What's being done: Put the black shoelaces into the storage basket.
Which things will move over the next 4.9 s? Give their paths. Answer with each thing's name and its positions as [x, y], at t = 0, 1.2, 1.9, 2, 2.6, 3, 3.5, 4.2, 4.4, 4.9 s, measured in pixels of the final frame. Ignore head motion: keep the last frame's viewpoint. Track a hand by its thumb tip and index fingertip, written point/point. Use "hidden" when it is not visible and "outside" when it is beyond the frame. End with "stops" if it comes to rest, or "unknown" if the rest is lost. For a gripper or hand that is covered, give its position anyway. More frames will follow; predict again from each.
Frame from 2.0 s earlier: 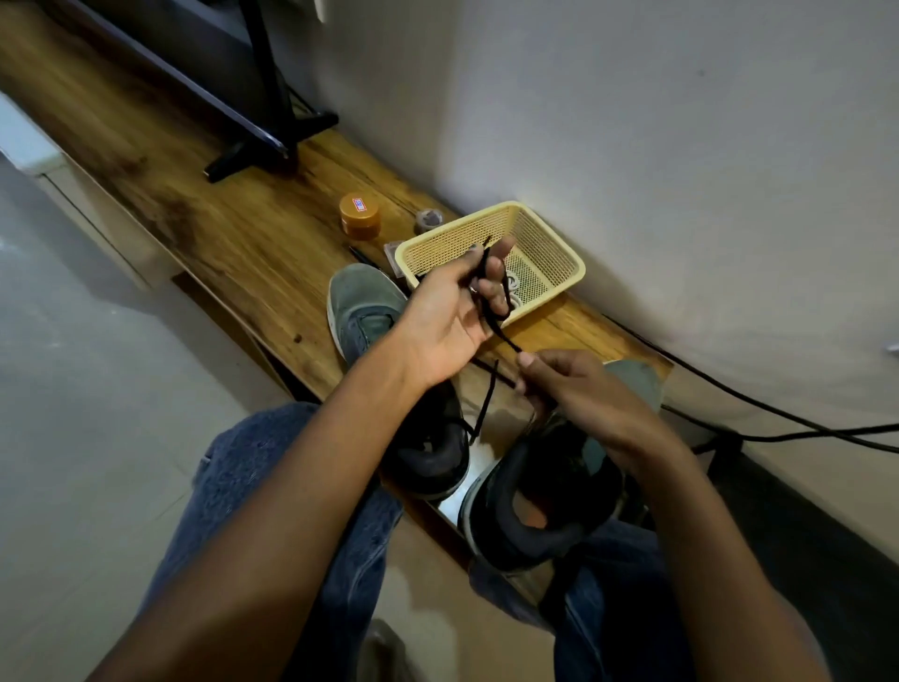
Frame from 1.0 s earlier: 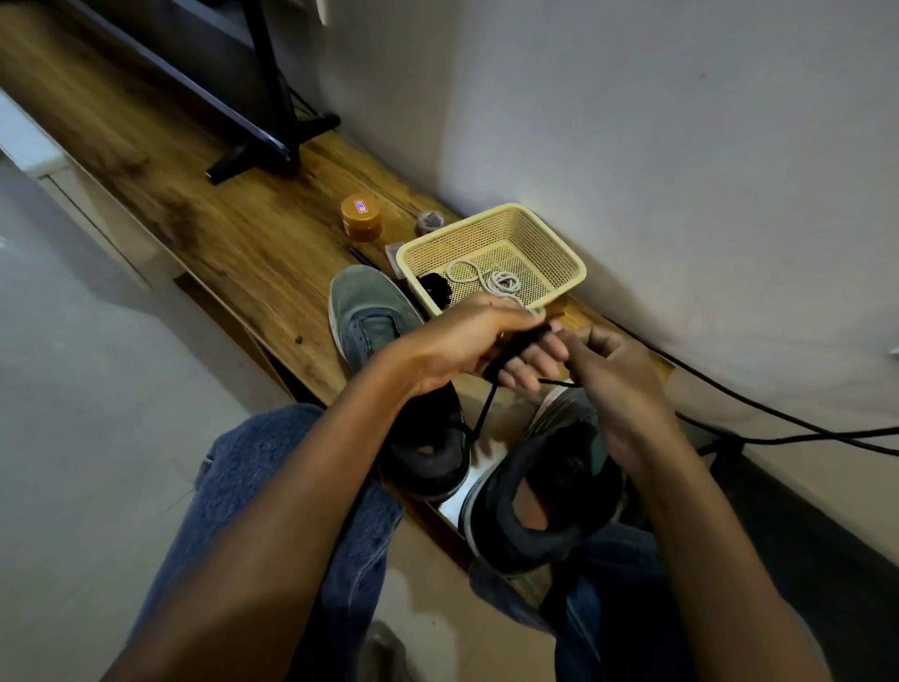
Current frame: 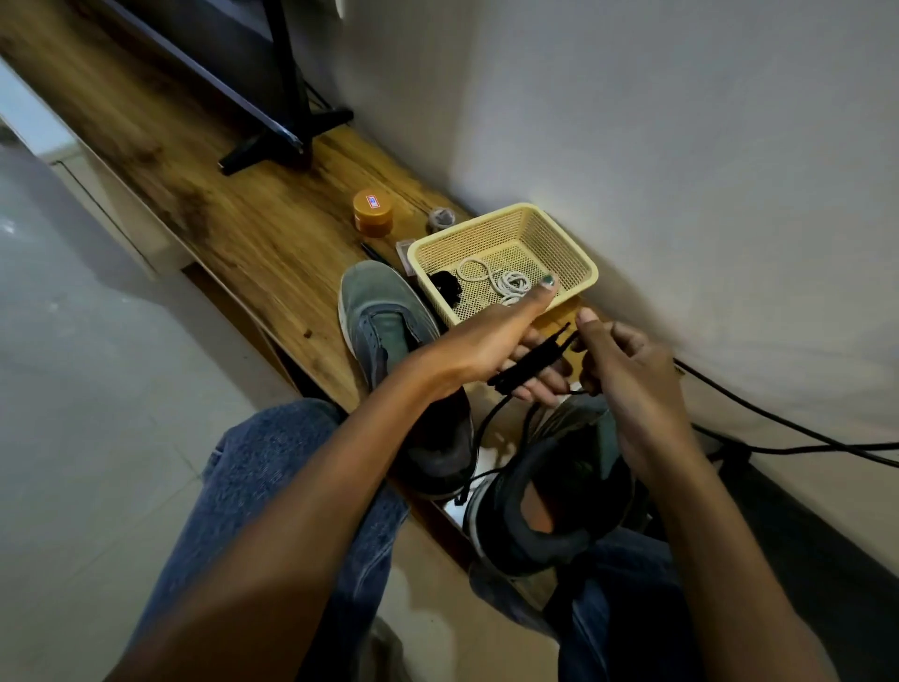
black shoelace: [530, 364] [508, 304] [493, 299] [509, 327] [542, 337] [520, 349] [525, 342] [547, 348] [558, 338] [559, 338]
left hand: [549, 275]/[563, 361] [487, 222]/[547, 290] [487, 229]/[529, 278] [522, 255]/[547, 322] [537, 302]/[558, 330] [531, 311]/[548, 325] [543, 298]/[552, 323] [553, 299]/[566, 331] [566, 311]/[586, 319] [561, 317]/[587, 322]
right hand: [586, 308]/[567, 341] [561, 332]/[551, 366] [548, 341]/[540, 377] [573, 321]/[561, 353] [562, 315]/[558, 300] [566, 306]/[550, 307] [553, 319]/[545, 314] [562, 318]/[559, 298] [586, 308]/[578, 296] [567, 320]/[556, 330]

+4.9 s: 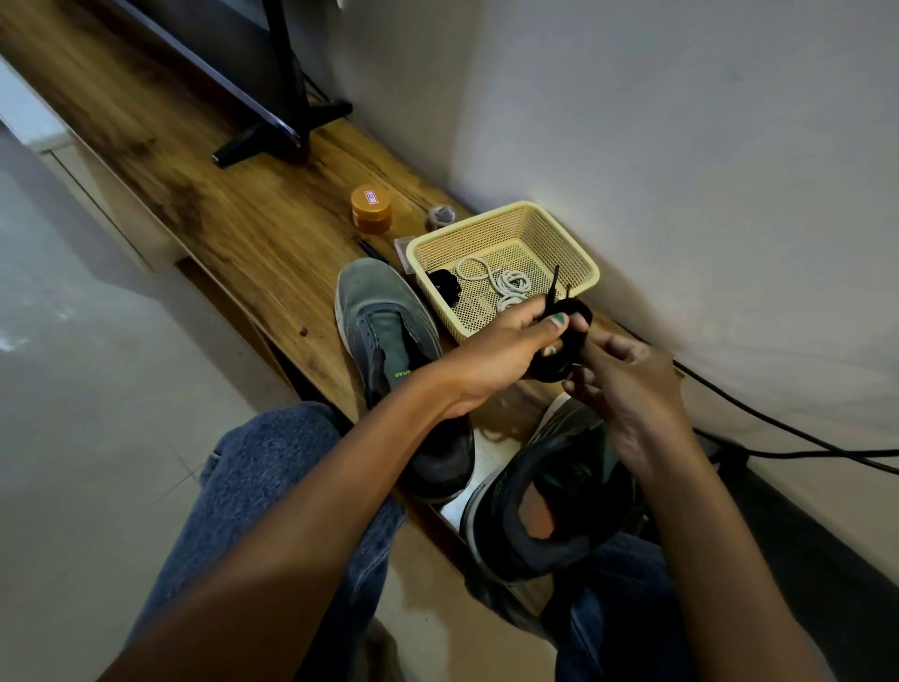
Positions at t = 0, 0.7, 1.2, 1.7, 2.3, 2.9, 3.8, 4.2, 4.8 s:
black shoelace: [560, 342] [554, 336] [547, 323] [531, 325] [532, 332] [527, 318] [539, 337] stops
left hand: [563, 320]/[589, 326] [542, 313]/[564, 324] [529, 299]/[554, 310] [516, 298]/[540, 308] [524, 306]/[544, 320] [505, 293]/[524, 300] [533, 309]/[549, 324] [526, 313]/[543, 325] [523, 309]/[535, 322]
right hand: [569, 323]/[558, 333] [568, 337]/[546, 329] [565, 313]/[535, 309] [558, 309]/[549, 304] [561, 304]/[539, 320] [614, 317]/[582, 334] [547, 332]/[548, 328] [560, 317]/[542, 294] [552, 326]/[552, 307]

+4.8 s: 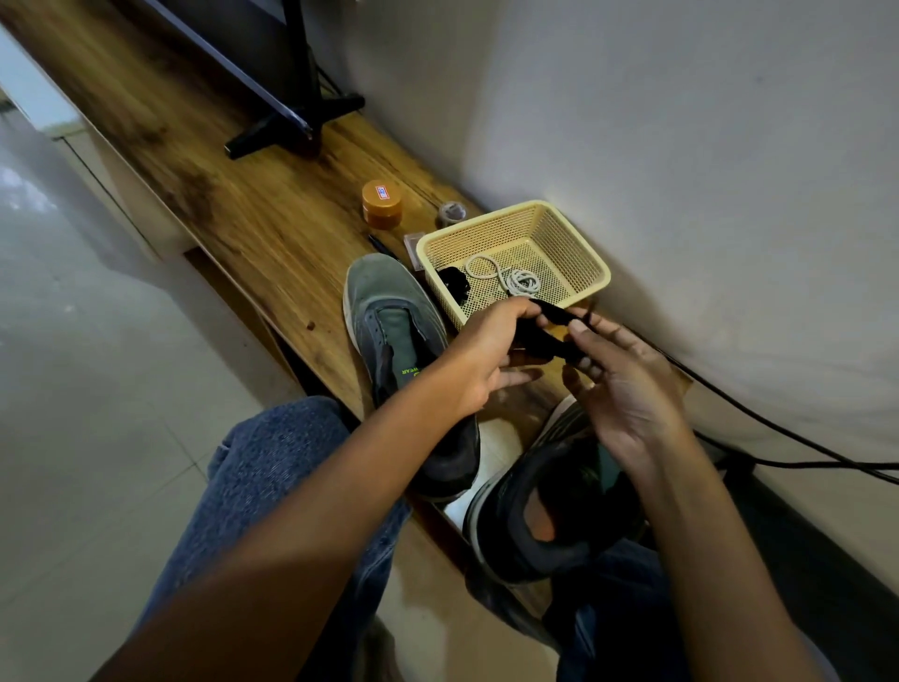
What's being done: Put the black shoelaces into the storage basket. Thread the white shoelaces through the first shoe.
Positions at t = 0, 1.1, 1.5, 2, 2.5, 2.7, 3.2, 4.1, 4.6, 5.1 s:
black shoelace: [551, 330] [474, 282] [470, 295] [474, 302] [480, 308] [487, 309] stops
white shoelace: hidden hidden hidden [522, 309] [532, 286] [574, 239] [576, 311] [647, 328] [664, 375] [691, 405]
left hand: [534, 309]/[547, 323] [446, 275]/[448, 258] [454, 280]/[454, 262] [463, 282]/[477, 260] [468, 277]/[468, 261] [486, 264]/[496, 247] [586, 313]/[593, 315] [508, 283]/[514, 269] [454, 261]/[467, 238] [654, 452]/[673, 379]
right hand: [564, 327]/[564, 308] [490, 283]/[496, 274] [485, 303]/[497, 310] [520, 305]/[552, 301] [529, 278]/[555, 278] [577, 234]/[590, 245] [586, 317]/[595, 321] [891, 389]/[868, 378] outside [728, 413]/[694, 427]

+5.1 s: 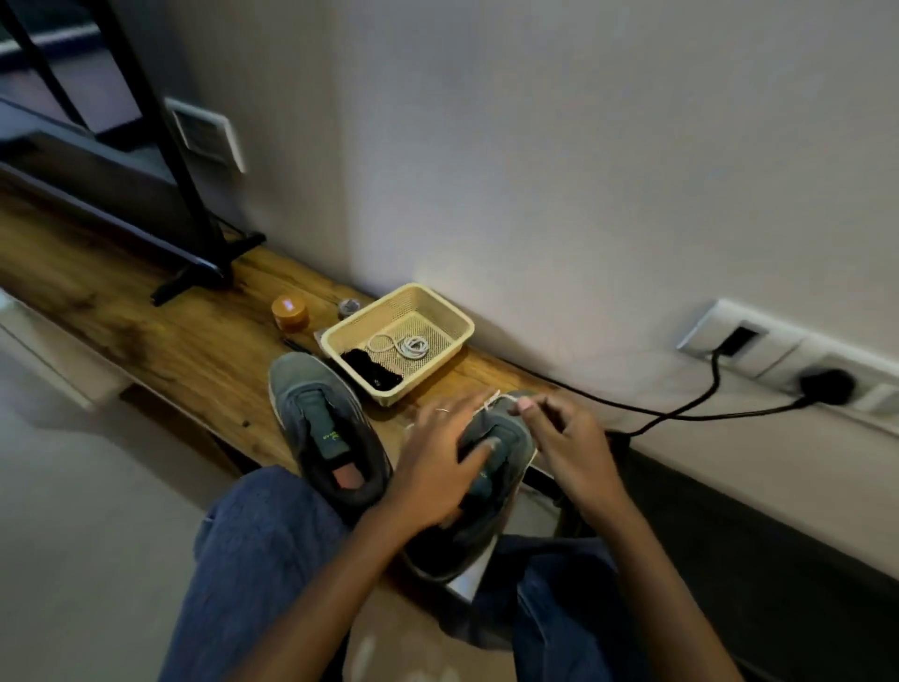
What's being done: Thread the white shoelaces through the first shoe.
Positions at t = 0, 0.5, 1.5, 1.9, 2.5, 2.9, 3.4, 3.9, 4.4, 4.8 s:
white shoelace: [503, 399] [597, 336] [718, 390] [645, 527] [633, 419] [592, 426] [503, 504] [490, 530] [490, 489] [490, 506]
left hand: [492, 438]/[493, 385] [498, 350]/[510, 388] [539, 382]/[564, 415] [480, 395]/[499, 415] [449, 428]/[472, 448] [422, 420]/[419, 422] [362, 323]/[362, 318] [509, 422]/[509, 471] [470, 410]/[467, 440] [515, 453]/[527, 447]
right hand: [520, 398]/[505, 412] [729, 286]/[693, 313] outside/[894, 372] [798, 423]/[869, 359] [679, 415]/[656, 414] [656, 432]/[644, 436] [626, 464]/[571, 445] [518, 469]/[504, 440] [534, 466]/[532, 451] [530, 455]/[537, 451]

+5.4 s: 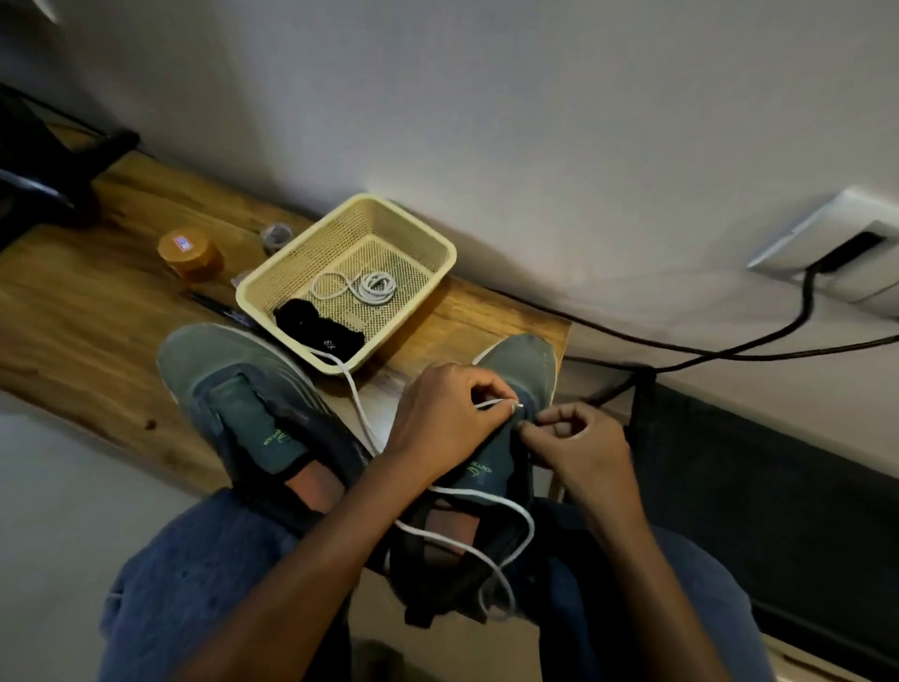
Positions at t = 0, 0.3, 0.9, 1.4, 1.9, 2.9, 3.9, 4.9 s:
white shoelace: [500, 503] [505, 502] [511, 506] [513, 505] [510, 505] [507, 505] [497, 488] [478, 491]
left hand: [514, 397]/[514, 400] [520, 411]/[520, 413] [523, 417]/[521, 408] [517, 409]/[525, 396] [519, 408]/[516, 402] [523, 406]/[515, 398] [516, 405]/[510, 400] [515, 406]/[512, 403]
right hand: [515, 424]/[534, 422] [531, 424]/[531, 410] [534, 424]/[528, 419] [532, 424]/[528, 415] [530, 424]/[526, 410] [569, 404]/[565, 407] [568, 396]/[569, 386] [533, 412]/[527, 407]

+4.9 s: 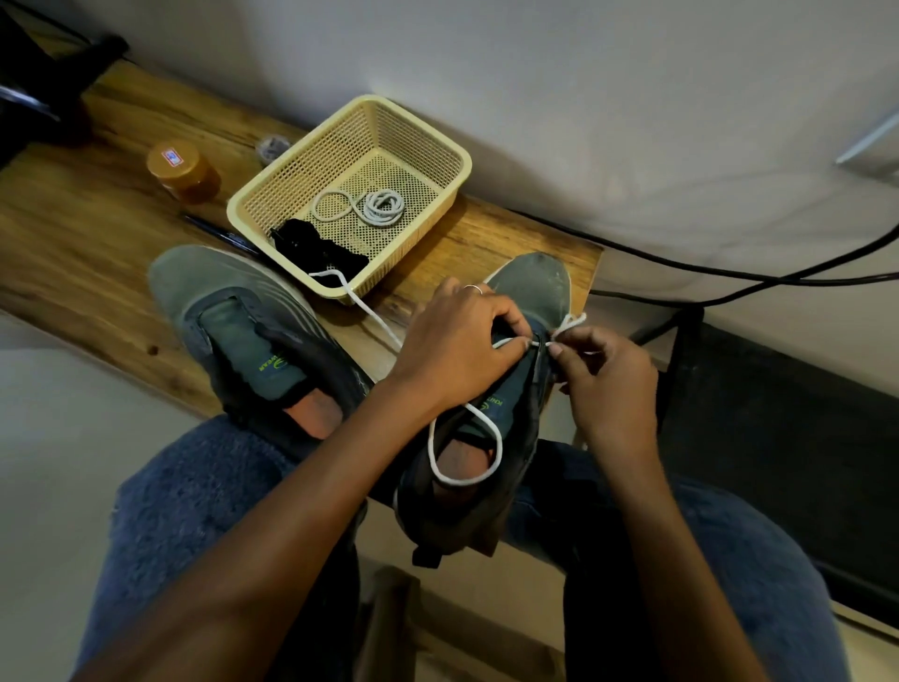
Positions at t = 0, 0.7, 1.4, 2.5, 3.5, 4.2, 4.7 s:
white shoelace: [489, 423] [570, 316] [595, 291] [594, 295] [596, 290] [605, 304] [603, 303]
left hand: [533, 332]/[529, 329] [531, 318]/[530, 314] [509, 267]/[502, 273] [546, 289]/[536, 297] [554, 307]/[552, 213] [533, 327]/[535, 327] [523, 325]/[531, 330]
right hand: [555, 341]/[548, 334] [560, 317]/[625, 279] [670, 312]/[674, 305] [604, 301]/[609, 292] [558, 329]/[555, 315] [564, 353]/[558, 354] [559, 336]/[559, 340]

